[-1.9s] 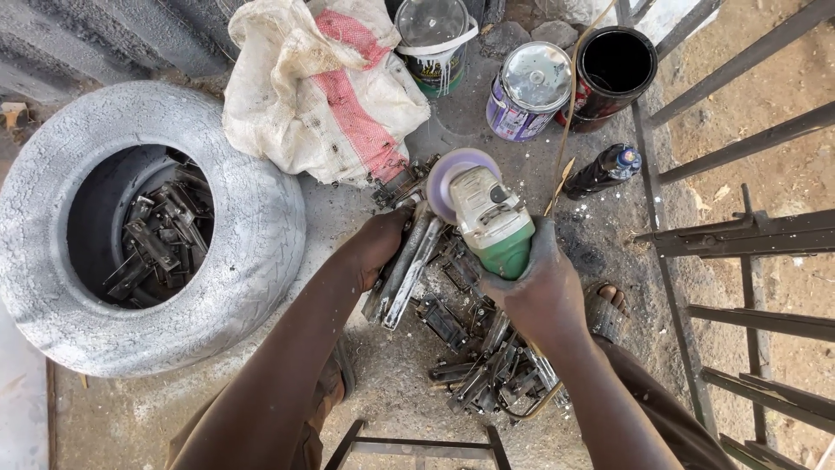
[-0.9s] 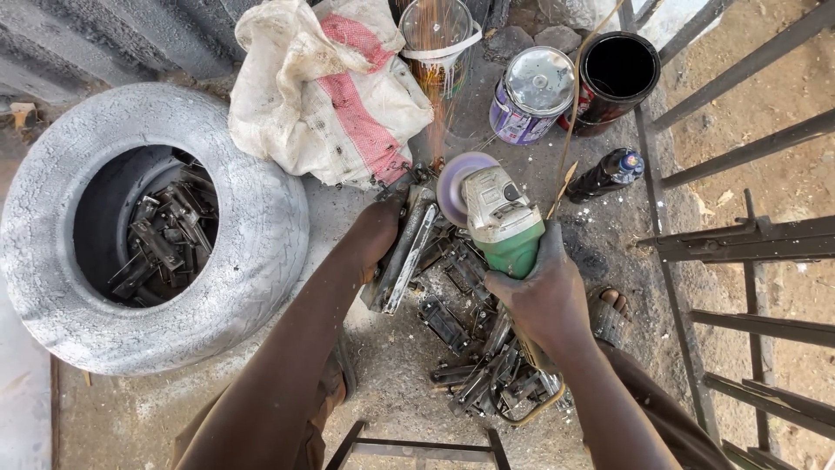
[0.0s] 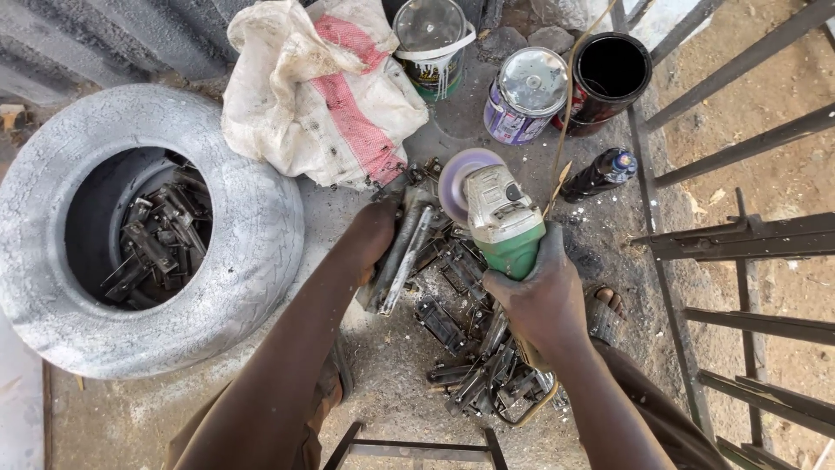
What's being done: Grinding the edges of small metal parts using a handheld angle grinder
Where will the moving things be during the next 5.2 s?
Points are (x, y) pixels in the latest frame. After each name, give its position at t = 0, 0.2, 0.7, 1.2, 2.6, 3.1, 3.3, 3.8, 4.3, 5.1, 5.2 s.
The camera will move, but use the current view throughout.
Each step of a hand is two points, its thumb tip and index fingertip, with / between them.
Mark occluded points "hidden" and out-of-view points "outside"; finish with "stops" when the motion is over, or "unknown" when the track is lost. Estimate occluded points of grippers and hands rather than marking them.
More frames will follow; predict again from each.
green angle grinder: (506, 235) (511, 237) (519, 230) (500, 237) (504, 238) (489, 246) (488, 245) (464, 276) (511, 244) (556, 238) (553, 238)
steel sliding bolt latch: (402, 252) (399, 253) (423, 247) (419, 258) (416, 253) (412, 216) (403, 212) (379, 185) (363, 199) (418, 253) (413, 255)
left hand: (418, 208)/(428, 223) (416, 210)/(427, 227) (439, 249)/(434, 222) (433, 266)/(430, 222) (437, 243)/(421, 209) (415, 194)/(414, 208) (401, 191)/(397, 208) (376, 174)/(371, 191) (336, 173)/(366, 181) (422, 239)/(417, 245) (412, 272)/(391, 282)
right hand: (492, 281)/(525, 243) (495, 277)/(530, 243) (503, 271)/(539, 234) (487, 281)/(523, 240) (488, 278)/(525, 246) (479, 282)/(511, 248) (472, 282)/(509, 252) (458, 317)/(478, 278) (487, 286)/(519, 252) (513, 243)/(547, 229) (514, 244)/(544, 231)

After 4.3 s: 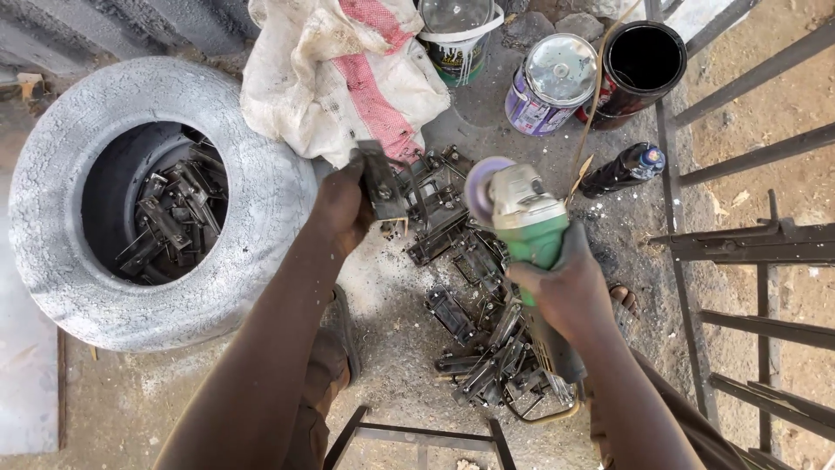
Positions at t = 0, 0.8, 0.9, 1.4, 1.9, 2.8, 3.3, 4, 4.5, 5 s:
green angle grinder: (532, 235) (581, 230) (578, 230) (561, 237) (501, 243) (505, 247) (506, 240) (501, 244) stops
steel sliding bolt latch: (381, 183) (433, 240) (428, 242) (426, 207) (419, 198) (416, 200) (420, 211) (418, 206) (421, 200) (423, 199)
left hand: (355, 155)/(385, 165) (439, 226)/(432, 233) (427, 260)/(405, 269) (410, 169)/(408, 193) (391, 148)/(396, 177) (383, 158)/(397, 177) (402, 164)/(427, 205) (395, 163)/(418, 204) (404, 170)/(412, 211) (409, 163)/(418, 203)
right hand: (506, 277)/(540, 243) (537, 234)/(571, 221) (538, 235)/(567, 223) (520, 246)/(553, 228) (474, 277)/(498, 236) (480, 283)/(508, 233) (481, 280)/(510, 231) (482, 280)/(514, 240) (480, 281)/(510, 242) (475, 278)/(502, 234)

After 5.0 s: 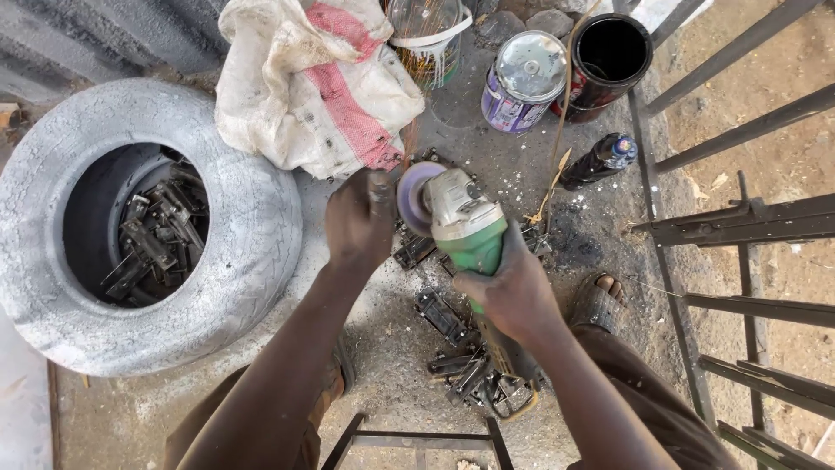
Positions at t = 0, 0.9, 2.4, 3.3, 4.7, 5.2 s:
green angle grinder: (471, 240) (479, 235) (504, 222) (533, 220) (478, 245) (484, 260)
steel sliding bolt latch: (394, 202) (390, 205) (397, 200) (409, 169) (409, 178) (419, 181)
left hand: (376, 168)/(392, 207) (354, 159)/(391, 184) (319, 161)/(368, 189) (388, 181)/(396, 165) (336, 157)/(403, 173) (329, 150)/(406, 177)
right hand: (449, 277)/(474, 232) (460, 275)/(488, 226) (487, 264)/(521, 224) (494, 237)/(534, 215) (470, 289)/(491, 245) (475, 307)/(487, 253)

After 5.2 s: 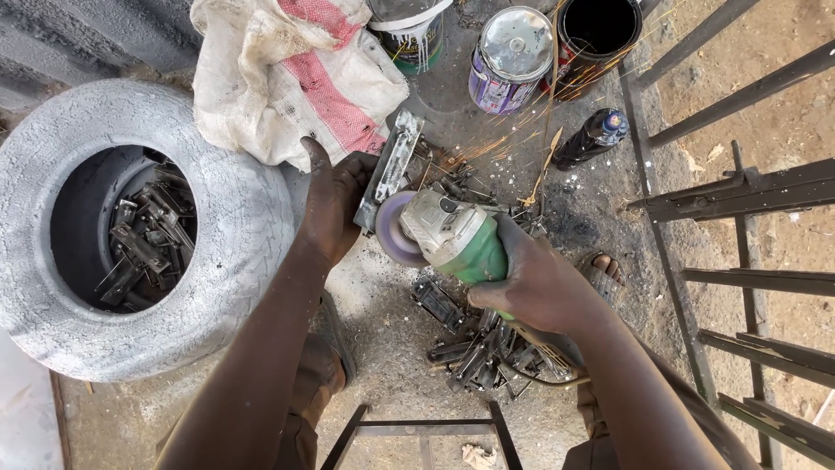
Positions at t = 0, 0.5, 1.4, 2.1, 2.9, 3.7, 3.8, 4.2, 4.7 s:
green angle grinder: (470, 248) (539, 207) (540, 225) (514, 243) (496, 241) (442, 253) (447, 248) stops
steel sliding bolt latch: (390, 170) (243, 174) hidden (89, 256) stops
rusty steel sliding bolt latch: (438, 304) (438, 304) (418, 301) (378, 290) (328, 223) (291, 187) (303, 194) (310, 194) (311, 198)
left hand: (303, 142)/(386, 167) (250, 148)/(263, 161) (440, 319)/(439, 307) (394, 290)/(393, 294) (340, 156)/(363, 170) (330, 140)/(346, 147) (341, 141)/(358, 150) (344, 146)/(361, 148) (345, 147)/(361, 152)
right hand: (462, 296)/(473, 240) (493, 232)/(533, 196) (528, 233)/(525, 215) (505, 246)/(505, 235) (459, 266)/(487, 238) (423, 299)/(434, 249) (420, 284)/(436, 237) (420, 288)/(437, 246) (424, 289)/(440, 245)

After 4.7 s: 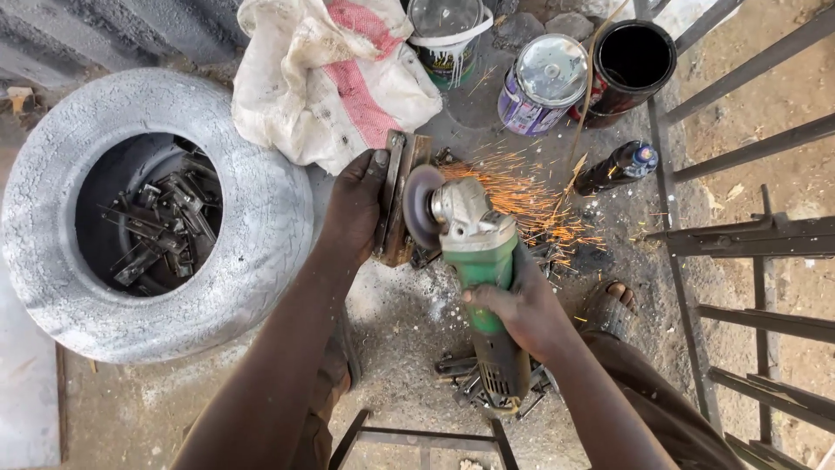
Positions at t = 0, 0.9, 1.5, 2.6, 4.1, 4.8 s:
green angle grinder: (481, 264) (486, 257) (482, 248) stops
rusty steel sliding bolt latch: (399, 197) (401, 203) (393, 211) (401, 221) (398, 217) (392, 203)
left hand: (388, 150)/(402, 157) (390, 155)/(406, 163) (383, 178)/(396, 180) (392, 201)/(394, 201) (392, 194)/(394, 205) (384, 154)/(399, 167)
right hand: (455, 297)/(471, 255) (461, 292)/(477, 253) (464, 290)/(483, 234) (469, 292)/(488, 234) (472, 291)/(491, 230) (473, 294)/(493, 230)

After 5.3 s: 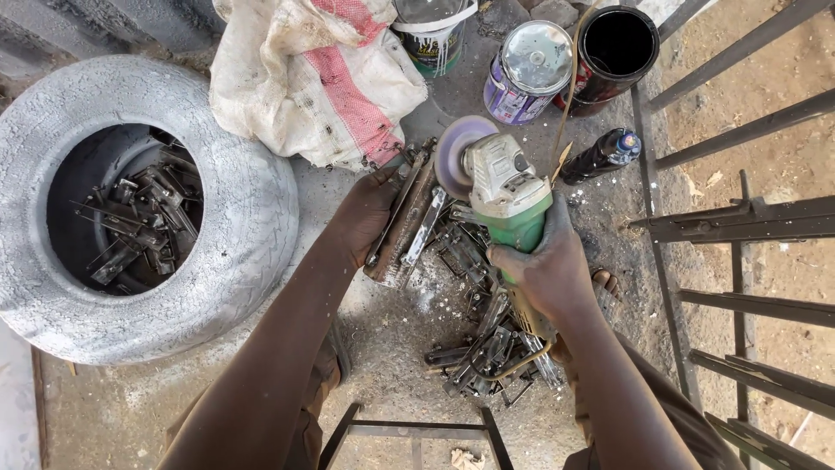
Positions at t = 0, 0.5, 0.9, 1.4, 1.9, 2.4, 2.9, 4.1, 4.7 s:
green angle grinder: (513, 213) (534, 207) (508, 213) (502, 213) (526, 205) (513, 208) (518, 209) (507, 218) (468, 242)
rusty steel sliding bolt latch: (406, 218) (422, 211) (420, 220) (422, 221) (422, 213) (420, 208) (417, 198) (405, 197) (365, 169)
left hand: (417, 164)/(426, 177) (425, 218)/(435, 186) (420, 224)/(426, 189) (426, 229)/(426, 198) (413, 222)/(426, 186) (409, 214)/(419, 178) (412, 201)/(412, 164) (412, 196)/(416, 170) (365, 148)/(356, 154)
right hand: (491, 254)/(526, 194) (499, 233)/(541, 206) (492, 249)/(534, 206) (497, 256)/(528, 214) (505, 243)/(543, 210) (496, 253)/(530, 211) (503, 248)/(540, 210) (502, 261)/(530, 218) (466, 290)/(490, 244)

